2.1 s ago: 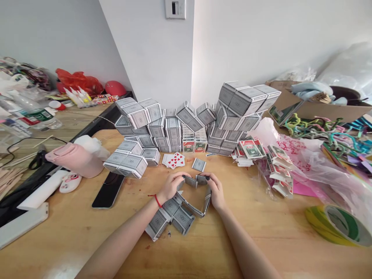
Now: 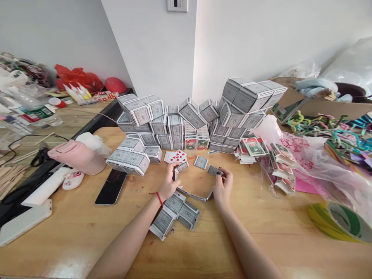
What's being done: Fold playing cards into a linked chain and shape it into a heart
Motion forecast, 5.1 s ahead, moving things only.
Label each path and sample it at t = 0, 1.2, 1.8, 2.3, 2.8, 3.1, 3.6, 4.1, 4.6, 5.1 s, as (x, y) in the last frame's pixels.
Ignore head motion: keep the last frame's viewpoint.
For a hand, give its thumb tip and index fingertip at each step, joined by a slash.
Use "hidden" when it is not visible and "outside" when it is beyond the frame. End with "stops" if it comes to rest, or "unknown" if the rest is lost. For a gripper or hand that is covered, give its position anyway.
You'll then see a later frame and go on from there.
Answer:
linked chain of folded playing cards: (196, 197) (196, 201) (196, 203) (197, 203) (204, 205) (204, 200) (205, 203) stops
red-suited playing card: (178, 157) (178, 157) (179, 157) (181, 154) (196, 162) (196, 163) (193, 163) (195, 166) stops
left hand: (178, 181)/(181, 164) (183, 177)/(185, 170) (176, 165)/(178, 158) (173, 160)/(175, 160) (190, 165)/(190, 158) (190, 164)/(187, 162) (187, 164)/(184, 164) (189, 166)/(188, 166) (193, 169)/(192, 169) (191, 168)/(191, 168)
right hand: (220, 175)/(220, 169) (215, 179)/(211, 170) (215, 180)/(209, 173) (213, 177)/(209, 172) (217, 175)/(214, 171) (216, 169)/(210, 166) (215, 168)/(209, 167) (215, 168)/(209, 167) (211, 169)/(206, 169) (212, 168)/(210, 171)

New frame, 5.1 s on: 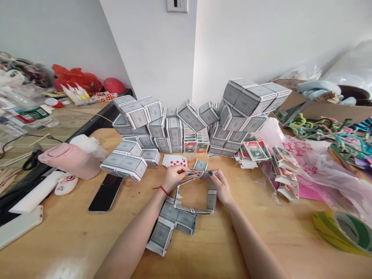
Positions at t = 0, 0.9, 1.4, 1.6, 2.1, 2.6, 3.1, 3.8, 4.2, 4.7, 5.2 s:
linked chain of folded playing cards: (204, 212) (207, 217) (207, 218) (207, 217) (208, 218) (207, 219) (204, 218) (206, 222) (205, 225) (206, 224) (206, 221)
flat L-shaped panel of interlocked grey cards: (171, 223) (173, 227) (174, 227) (174, 228) (176, 230) (176, 232) (175, 234) (177, 236) (179, 238) (179, 240) (180, 242)
left hand: (190, 173)/(191, 173) (194, 174)/(190, 170) (194, 173)/(194, 172) (193, 172)/(195, 172) (195, 172)/(198, 172) (196, 175)/(198, 174) (199, 176)/(204, 177) (203, 174)/(202, 177) (201, 177)/(203, 177) (196, 173)/(201, 163) (198, 174)/(201, 168)
right hand: (212, 174)/(210, 177) (205, 183)/(204, 171) (207, 176)/(200, 174) (209, 174)/(202, 173) (208, 174)/(201, 174) (206, 176)/(203, 176) (209, 178)/(212, 178) (209, 174)/(209, 179) (213, 174)/(206, 174) (219, 171)/(209, 173) (219, 170)/(215, 168)

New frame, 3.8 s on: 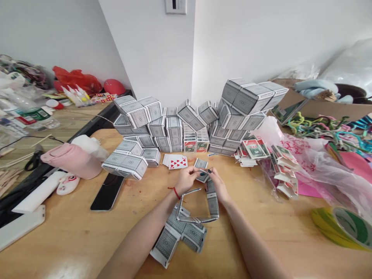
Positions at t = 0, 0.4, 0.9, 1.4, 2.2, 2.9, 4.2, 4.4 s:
linked chain of folded playing cards: (207, 219) (206, 222) (207, 220) (206, 218) (201, 211) (200, 211) (202, 223) (199, 220)
flat L-shaped panel of interlocked grey cards: (178, 232) (180, 235) (180, 237) (181, 238) (183, 237) (183, 235) (183, 245) (184, 245)
left hand: (203, 172)/(202, 175) (202, 175)/(203, 175) (197, 171)/(201, 161) (198, 172)/(201, 166) (206, 177)/(207, 169) (198, 173)/(199, 162) (196, 173)/(198, 169) (196, 173)/(198, 169)
right hand: (209, 172)/(209, 177) (213, 172)/(206, 172) (218, 169)/(209, 171) (219, 168)/(214, 167) (227, 167)/(219, 166) (224, 166)/(216, 169) (213, 174)/(208, 164) (215, 170)/(210, 163)

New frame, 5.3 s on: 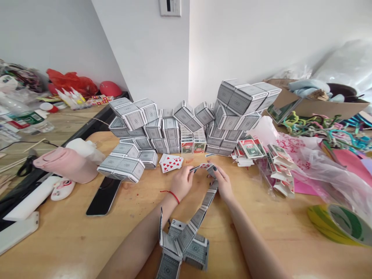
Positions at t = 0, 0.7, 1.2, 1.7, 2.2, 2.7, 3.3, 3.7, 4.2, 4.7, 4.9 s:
red-suited playing card: (205, 166) (204, 166) (203, 166) (203, 166) (201, 168) stops
right hand: (214, 170)/(209, 164) (214, 170)/(208, 166) (214, 171)/(208, 168) (214, 170)/(207, 169) (212, 172)/(206, 170) (210, 172)/(204, 171) (210, 173)/(203, 171) stops

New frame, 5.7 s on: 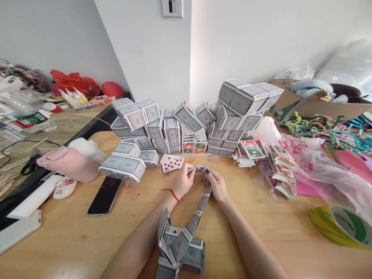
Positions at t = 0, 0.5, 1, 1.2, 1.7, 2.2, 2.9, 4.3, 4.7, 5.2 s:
linked chain of folded playing cards: (192, 223) (193, 223) (194, 224) (193, 223) (194, 224) (194, 225) (197, 191) (197, 197) (198, 211) (198, 211)
left hand: (195, 172)/(194, 170) (197, 172)/(197, 171) (197, 172)/(197, 172) (197, 173)/(197, 172) (196, 175)/(198, 173) (198, 175)/(200, 171) (168, 158)/(184, 159) (176, 194)/(165, 178) (176, 172)/(184, 170) (182, 180)/(190, 168)
right hand: (208, 173)/(202, 170) (207, 172)/(203, 179) (206, 173)/(203, 181) (206, 173)/(202, 179) (207, 173)/(203, 179) (207, 172)/(202, 170) (240, 171)/(240, 167) (232, 172)/(236, 166) (214, 174)/(210, 165) (211, 182)/(207, 167)

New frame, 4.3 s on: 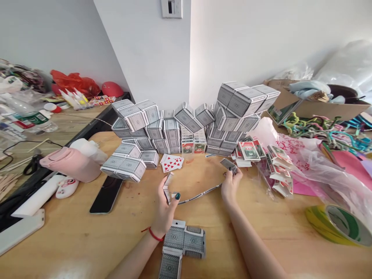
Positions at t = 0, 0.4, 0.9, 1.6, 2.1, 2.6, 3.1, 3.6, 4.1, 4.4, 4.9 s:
linked chain of folded playing cards: (196, 197) (197, 210) (197, 210) (195, 204) (194, 207) (193, 209) (193, 211) (191, 212) (192, 211) (194, 203) (192, 203)
red-suited playing card: (173, 164) (173, 164) (173, 164) (173, 164) (173, 164) (173, 164) (173, 164) (171, 163) (176, 163) (200, 163) (202, 168)
left hand: (175, 194)/(165, 178) (176, 172)/(183, 170) (182, 180)/(190, 168) (174, 171)/(186, 171) (174, 170)/(187, 174) (176, 171)/(188, 176) (177, 171)/(189, 177) (178, 171)/(190, 178) (182, 175)/(189, 174) (178, 173)/(183, 169) (175, 170)/(179, 167)
right hand: (230, 172)/(234, 166) (212, 174)/(209, 165) (210, 182)/(206, 167) (217, 173)/(205, 170) (216, 171)/(204, 174) (213, 172)/(201, 173) (195, 165)/(191, 165) (179, 168)/(175, 160) (188, 164)/(189, 164) (206, 167)/(207, 164) (208, 172)/(205, 169)

